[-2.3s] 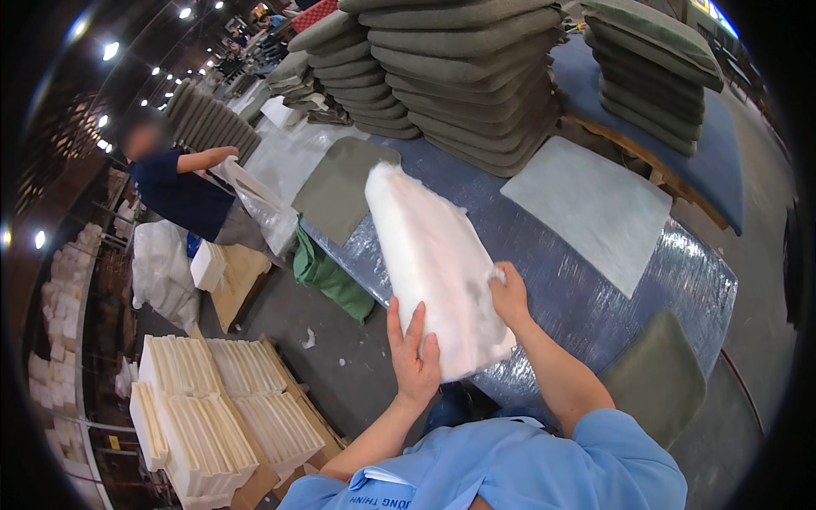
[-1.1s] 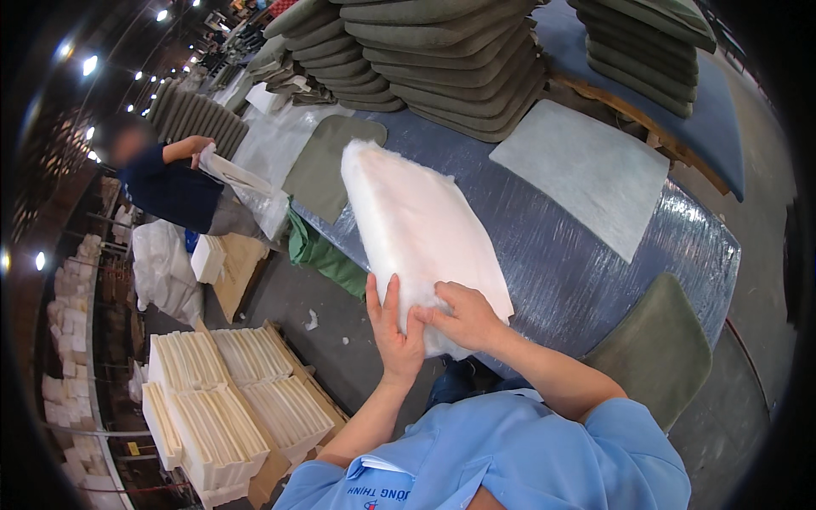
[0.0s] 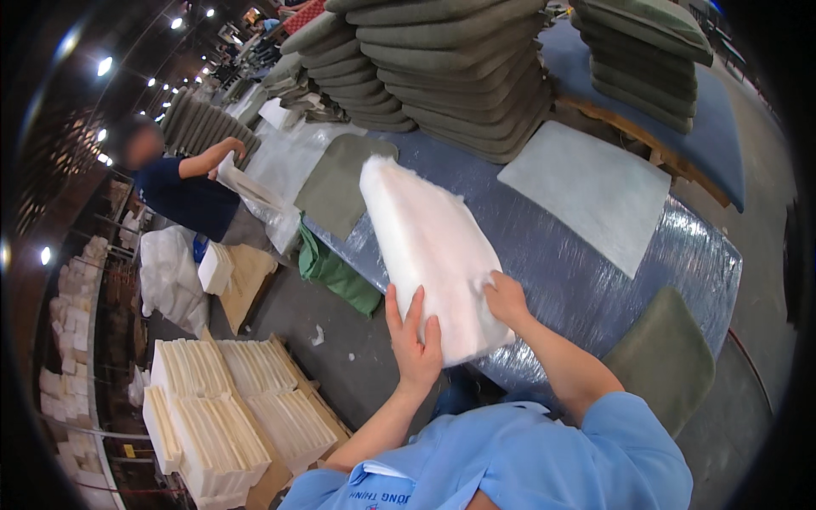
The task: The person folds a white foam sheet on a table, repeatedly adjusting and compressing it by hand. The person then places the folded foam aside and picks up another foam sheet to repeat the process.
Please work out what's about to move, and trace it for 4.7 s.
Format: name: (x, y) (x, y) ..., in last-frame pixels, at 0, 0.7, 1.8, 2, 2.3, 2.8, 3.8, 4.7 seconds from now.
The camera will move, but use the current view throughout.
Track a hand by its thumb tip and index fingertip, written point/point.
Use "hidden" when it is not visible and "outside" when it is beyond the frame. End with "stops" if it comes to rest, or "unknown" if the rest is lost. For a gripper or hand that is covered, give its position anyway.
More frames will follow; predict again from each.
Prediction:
white foam pad wrapped in batting: (432, 259) (416, 251) (464, 247) (424, 254) (434, 262) (415, 239) (372, 278) (343, 286)
wad of white fiber scraps: (488, 280) (439, 271) (488, 208) (454, 236) (473, 250) hidden hidden hidden
left hand: (432, 321)/(423, 293) (429, 319)/(420, 291) (412, 255)/(400, 229) (369, 186)/(352, 176) (371, 171)/(394, 170) (333, 145)/(365, 136) (343, 262)/(335, 230) (318, 311)/(283, 282)
right hand: (481, 283)/(481, 275) (441, 277)/(435, 266) (490, 219)/(481, 201) (455, 244)/(448, 227) (460, 248)/(470, 246) (430, 210)/(425, 203) (361, 266)/(384, 265) (327, 290)/(345, 303)

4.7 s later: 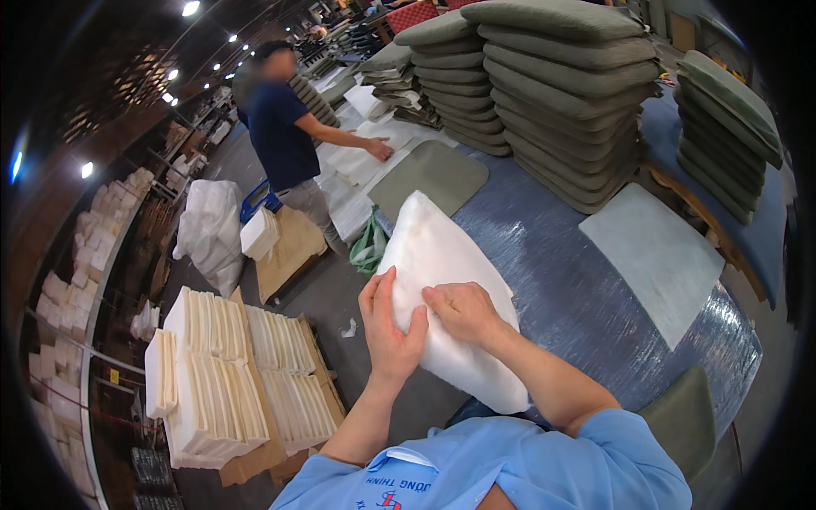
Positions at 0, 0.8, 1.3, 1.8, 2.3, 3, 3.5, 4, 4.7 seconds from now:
white foam pad wrapped in batting: (449, 293) (455, 294) (466, 292) (469, 296) (469, 305) (455, 311) (465, 307) (472, 320) (474, 328)
wad of white fiber scraps: hidden (482, 320) (477, 301) (463, 302) (451, 263) (454, 279) (458, 210) (483, 230) (474, 239)
left hand: (419, 312)/(392, 271) (428, 322)/(407, 281) (441, 325)/(430, 289) (440, 325)/(430, 288) (435, 327)/(426, 289) (420, 360)/(410, 330) (444, 366)/(430, 334) (449, 199)/(449, 185) (453, 202)/(458, 193)
right hand: (429, 292)/(438, 309) (476, 324)/(472, 309) (462, 301)/(469, 299) (451, 303)/(453, 294) (445, 265)/(451, 253) (445, 279)/(447, 269) (447, 209)/(454, 209) (482, 233)/(488, 229) (471, 237)/(473, 241)

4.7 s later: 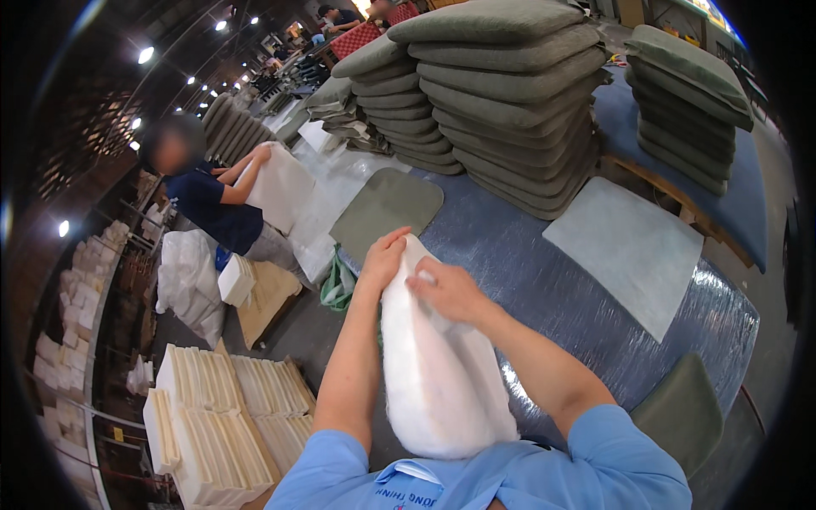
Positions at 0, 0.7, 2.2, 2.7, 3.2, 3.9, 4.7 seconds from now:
white foam pad wrapped in batting: (440, 363) (448, 350) (443, 350) stops
wad of white fiber scraps: (426, 277) (473, 289) (442, 301) (457, 334) (447, 306) (448, 309) (453, 319)
right hand: (421, 276)/(426, 277) (449, 292)/(456, 284) (429, 301)/(430, 295) (441, 334)/(445, 322) (430, 305)/(428, 292) (429, 307)/(428, 298) (440, 324)/(443, 307)

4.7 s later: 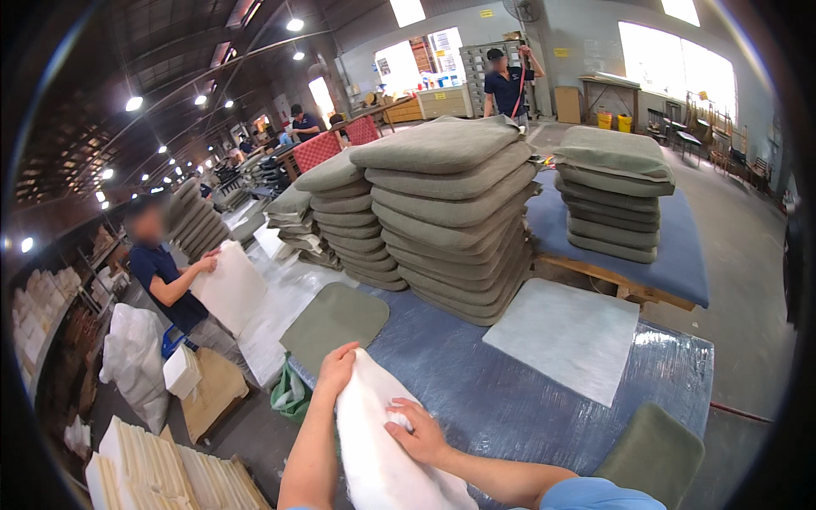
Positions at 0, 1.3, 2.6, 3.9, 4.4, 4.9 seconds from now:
white foam pad wrapped in batting: (393, 444) (389, 440) (406, 396) (444, 413) (459, 413) (458, 416)
wad of white fiber scraps: (399, 419) (404, 423) (429, 369) (452, 377) (375, 359) (369, 477)
left hand: (352, 352)/(356, 344) (348, 352)/(352, 345) (395, 401)/(413, 391) (461, 397)/(449, 357) (383, 363)/(368, 349) (375, 478)/(366, 462)
right hand: (388, 424)/(390, 409) (392, 423)/(394, 418) (420, 368)/(420, 365) (469, 366)/(474, 328) (479, 415)/(493, 352) (489, 383)/(501, 333)

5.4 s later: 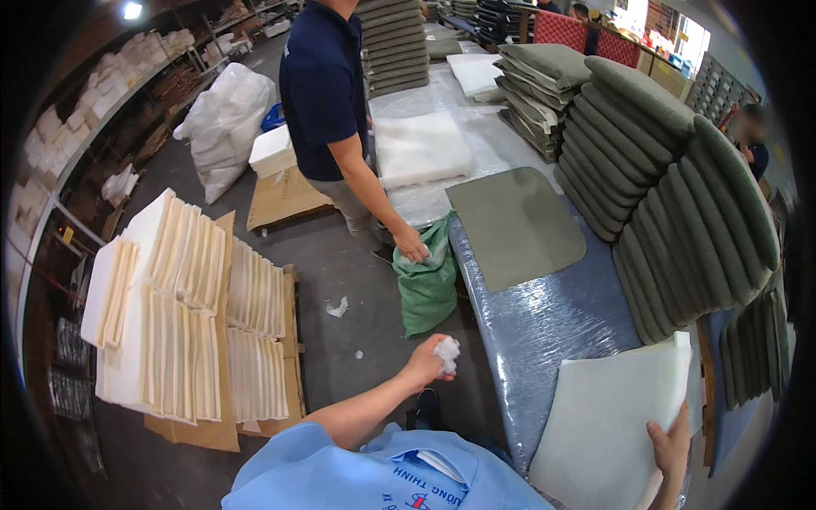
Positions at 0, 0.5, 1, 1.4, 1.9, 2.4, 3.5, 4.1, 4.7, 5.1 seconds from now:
white foam pad wrapped in batting: (615, 427) (611, 424) (609, 408) (607, 412) (607, 413) (606, 416) (602, 451) (620, 395) (627, 434) (613, 436)
wad of white fiber scraps: (447, 354) (443, 317) (429, 304) (411, 295) (417, 300) (418, 267) (423, 267) hidden hidden hidden
left hand: (444, 362)/(456, 343) (443, 323)/(443, 302) (425, 305)/(431, 293) (404, 295)/(412, 291) (418, 299)/(426, 296) (421, 261)/(422, 268) (412, 259)/(408, 260) (434, 258)/(432, 251) (660, 367)/(671, 348) (670, 302)/(666, 303)
right hand: (653, 426)/(679, 396) (652, 435)/(682, 407) (644, 425)/(684, 415) (643, 426)/(681, 427) (647, 424)/(685, 429) (647, 428)/(688, 431) (650, 437)/(686, 439) (640, 424)/(670, 413) (654, 423)/(650, 411) (664, 374)/(634, 369)

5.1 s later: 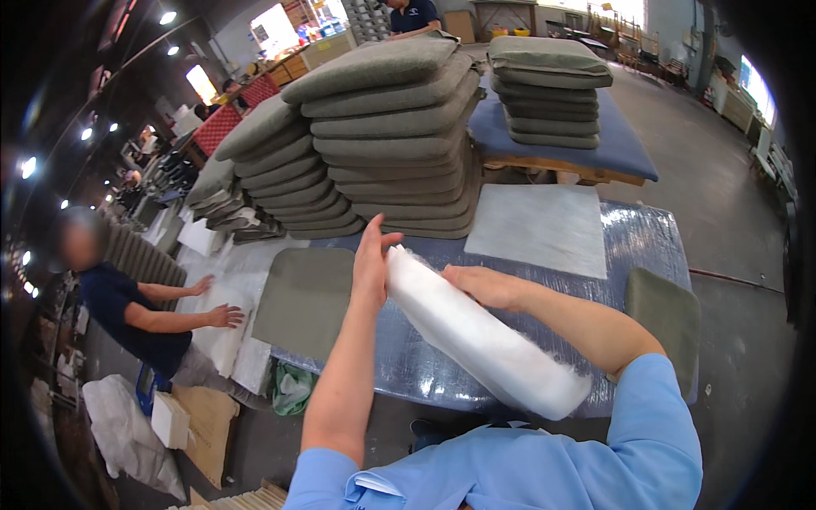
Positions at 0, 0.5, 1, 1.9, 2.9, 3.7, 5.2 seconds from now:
white foam pad wrapped in batting: (485, 335) (478, 346) (477, 348) (469, 380) (439, 357) (477, 364) (468, 381)
left hand: (376, 229)/(389, 225) (387, 255)/(390, 250) (382, 258)/(368, 248) (449, 365)/(438, 327) (459, 393)/(452, 375) (408, 353)/(430, 343) (376, 327)/(376, 309)
right hand: (438, 265)/(429, 288) (396, 255)/(399, 280) (426, 259)/(409, 271) (484, 348)/(462, 326) (465, 361)/(441, 337) (447, 306)/(437, 332) (414, 325)/(425, 335)

